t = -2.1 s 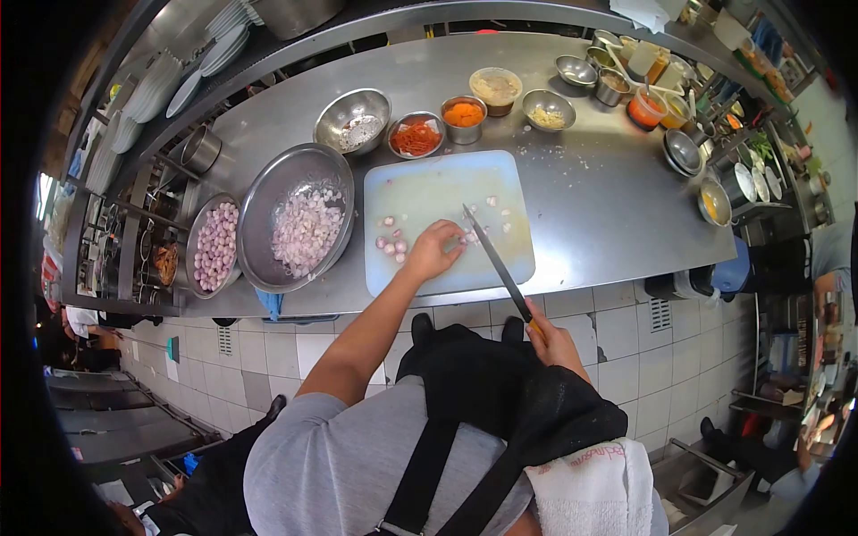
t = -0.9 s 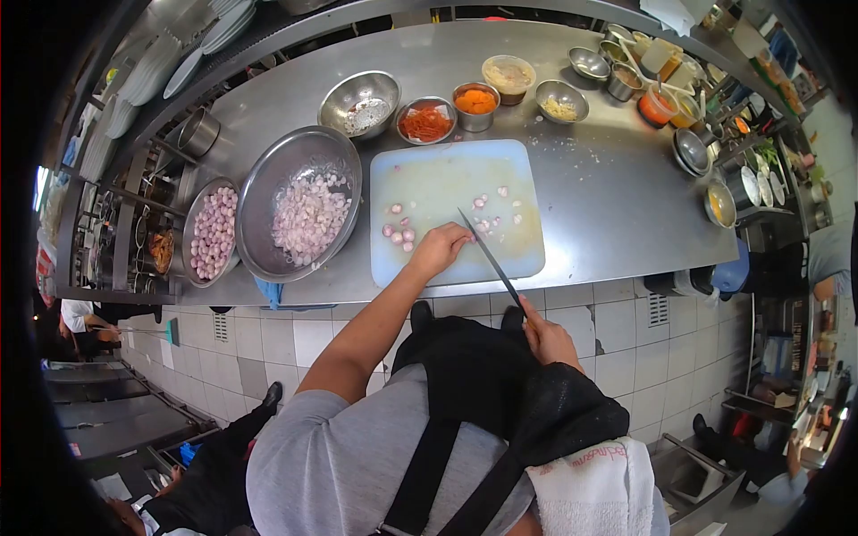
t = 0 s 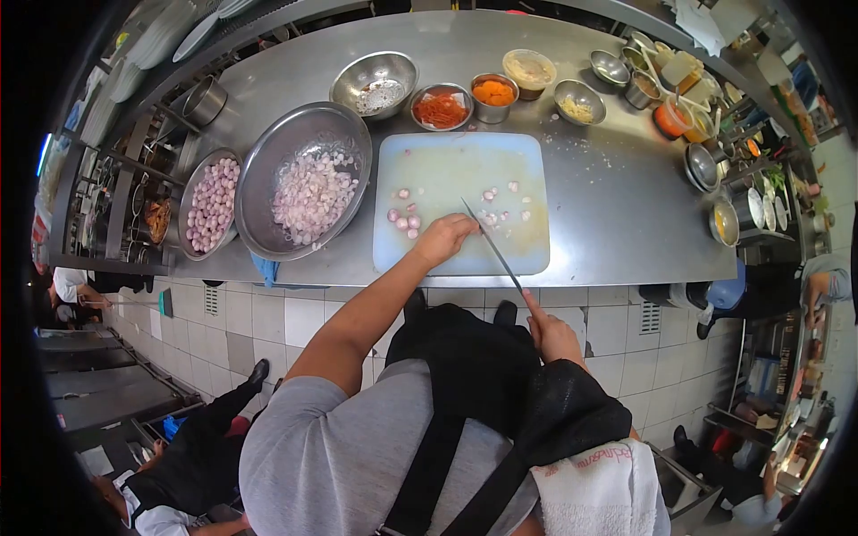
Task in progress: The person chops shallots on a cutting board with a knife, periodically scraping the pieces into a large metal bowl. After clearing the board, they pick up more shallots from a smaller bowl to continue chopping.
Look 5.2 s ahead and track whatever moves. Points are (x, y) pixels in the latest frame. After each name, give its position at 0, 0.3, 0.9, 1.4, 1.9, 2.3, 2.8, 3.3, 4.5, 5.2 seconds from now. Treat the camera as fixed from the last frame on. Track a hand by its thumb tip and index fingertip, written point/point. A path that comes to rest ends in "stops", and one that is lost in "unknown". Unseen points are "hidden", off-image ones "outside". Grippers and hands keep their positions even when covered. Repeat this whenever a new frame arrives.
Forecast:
peeled shallot: (402, 193) (402, 193) (402, 193) (402, 193) (402, 193) (404, 193) (466, 233) stops
left hand: (469, 228)/(477, 225) (468, 228)/(476, 226) (466, 229)/(473, 225) (468, 228)/(472, 225) (466, 232)/(471, 228) (408, 195)/(403, 186) (471, 239)/(468, 228) (463, 237)/(468, 235) (470, 229)/(473, 226) (468, 232)/(473, 230)

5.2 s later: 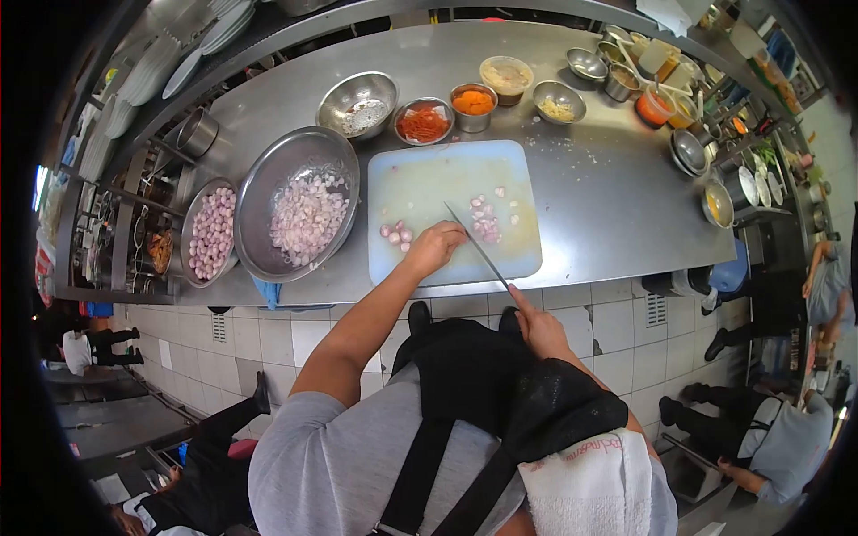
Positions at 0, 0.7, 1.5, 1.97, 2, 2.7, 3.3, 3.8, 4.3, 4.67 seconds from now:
long knife with yellow handle: (491, 264) (489, 265) (493, 270) (513, 261) (514, 262) (488, 271) (489, 270) (486, 266) stops
left hand: (458, 240)/(463, 238) (458, 240)/(463, 237) (455, 241)/(461, 239) (458, 241)/(464, 233) (458, 240)/(464, 232) (459, 238)/(457, 233) (453, 235)/(455, 232) (452, 235)/(455, 233) (447, 234)/(449, 232) (395, 221)/(394, 213)
right hand: (516, 311)/(513, 280) (516, 314)/(513, 282) (519, 316)/(515, 285) (531, 312)/(535, 280) (532, 312)/(536, 282) (512, 320)/(512, 290) (521, 322)/(516, 291) (517, 315)/(512, 284) stops

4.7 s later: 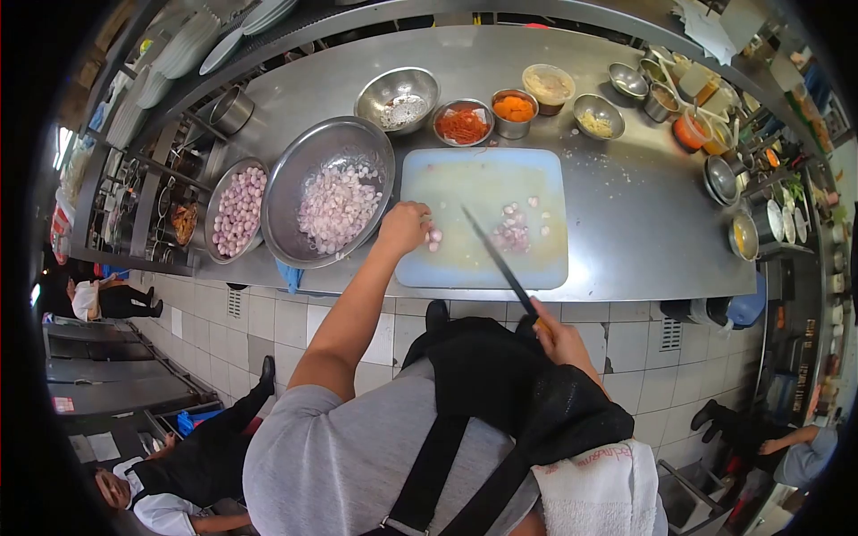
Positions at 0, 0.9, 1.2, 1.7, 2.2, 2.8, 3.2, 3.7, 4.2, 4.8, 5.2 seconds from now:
peeled shallot: (424, 221) (475, 231) (476, 231) (475, 233) (475, 234) (473, 236) hidden hidden hidden hidden hidden
peeled shallot: hidden hidden hidden hidden hidden hidden (420, 233) (432, 233) (463, 237) (467, 240) (467, 243)
left hand: (426, 220)/(426, 212) (472, 236)/(475, 234) (472, 235)/(476, 234) (470, 237)/(476, 235) (469, 239)/(475, 236) (470, 238)/(474, 235) (461, 231)/(466, 228) (428, 220)/(430, 215) (459, 241)/(461, 231) (462, 243)/(464, 240) (461, 244)/(466, 242)
right hand: (538, 325)/(539, 293) (532, 329)/(531, 299) (532, 324)/(529, 293) (528, 326)/(527, 296) (531, 325)/(529, 295) (531, 329)/(529, 298) (538, 321)/(539, 287) (533, 323)/(533, 292) (530, 325)/(527, 297) stops

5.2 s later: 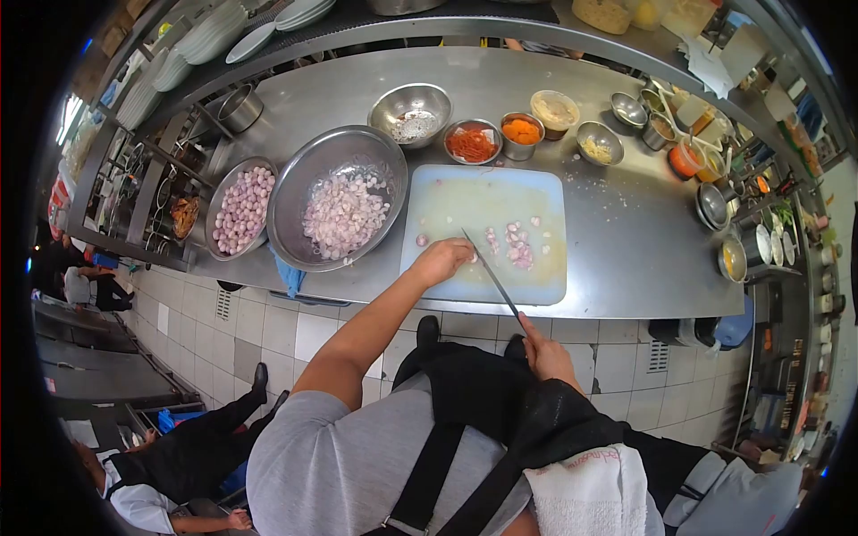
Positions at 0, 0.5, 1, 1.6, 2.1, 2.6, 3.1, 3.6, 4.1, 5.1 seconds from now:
long knife with yellow handle: (500, 288) (498, 287) (511, 285) (504, 284) (498, 283) (499, 286) (497, 289) (497, 291) (496, 290) (582, 266)
left hand: (467, 257)/(471, 255) (464, 259)/(470, 257) (472, 254)/(476, 251) (478, 258)/(478, 257) (476, 256)/(477, 256) (471, 257)/(477, 255) (469, 257)/(475, 255) (470, 257)/(474, 254) (469, 256)/(474, 254) (493, 233)/(481, 216)
right hand: (525, 341)/(523, 310) (524, 340)/(523, 309) (535, 333)/(533, 305) (527, 336)/(527, 306) (521, 336)/(520, 307) (520, 336)/(520, 306) (517, 340)/(518, 309) (518, 342)/(519, 311) (517, 339)/(518, 310) (595, 313)/(598, 291)

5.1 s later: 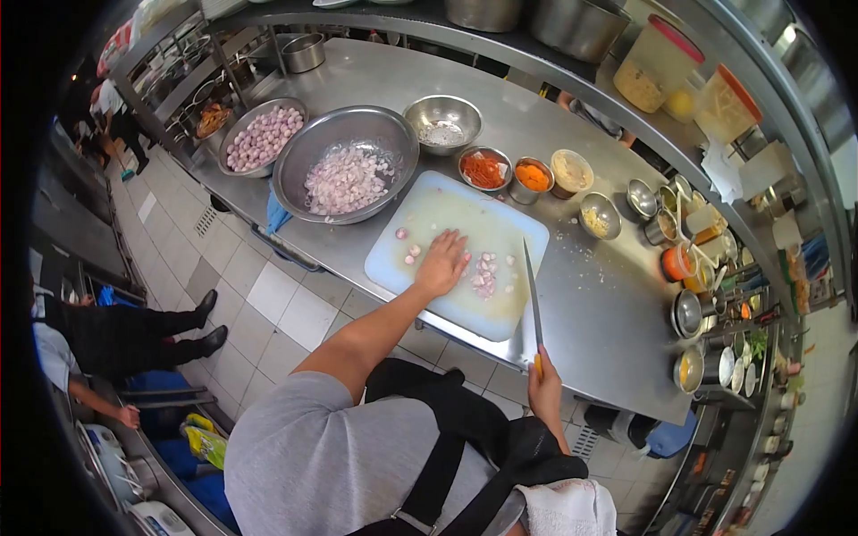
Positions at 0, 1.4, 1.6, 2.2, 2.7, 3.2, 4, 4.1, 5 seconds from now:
long knife with yellow handle: (536, 315) (419, 255) (368, 196) (494, 287) (503, 323) (498, 331) (481, 312) (480, 308) (483, 303)
peeled purple shallot: (401, 233) (401, 233) (401, 233) (401, 233) (404, 231) (476, 270) (468, 275) stops
pile of chopped shallot pieces: (480, 272) (449, 223) (387, 143) (340, 175) hidden hidden hidden hidden hidden
left hand: (467, 252)/(463, 233) (461, 200)/(472, 190) (380, 92)/(389, 76) (332, 126)/(332, 124) (405, 234)/(409, 218) (478, 273)/(487, 265) (467, 278)/(470, 278) stops
right hand: (532, 362)/(543, 343) (405, 277)/(413, 266) (359, 226)/(373, 206) (476, 334)/(485, 323) (513, 370)/(517, 370) (501, 375)/(501, 372) (480, 355)/(488, 352) (479, 351)/(486, 349) (485, 339)/(491, 339)

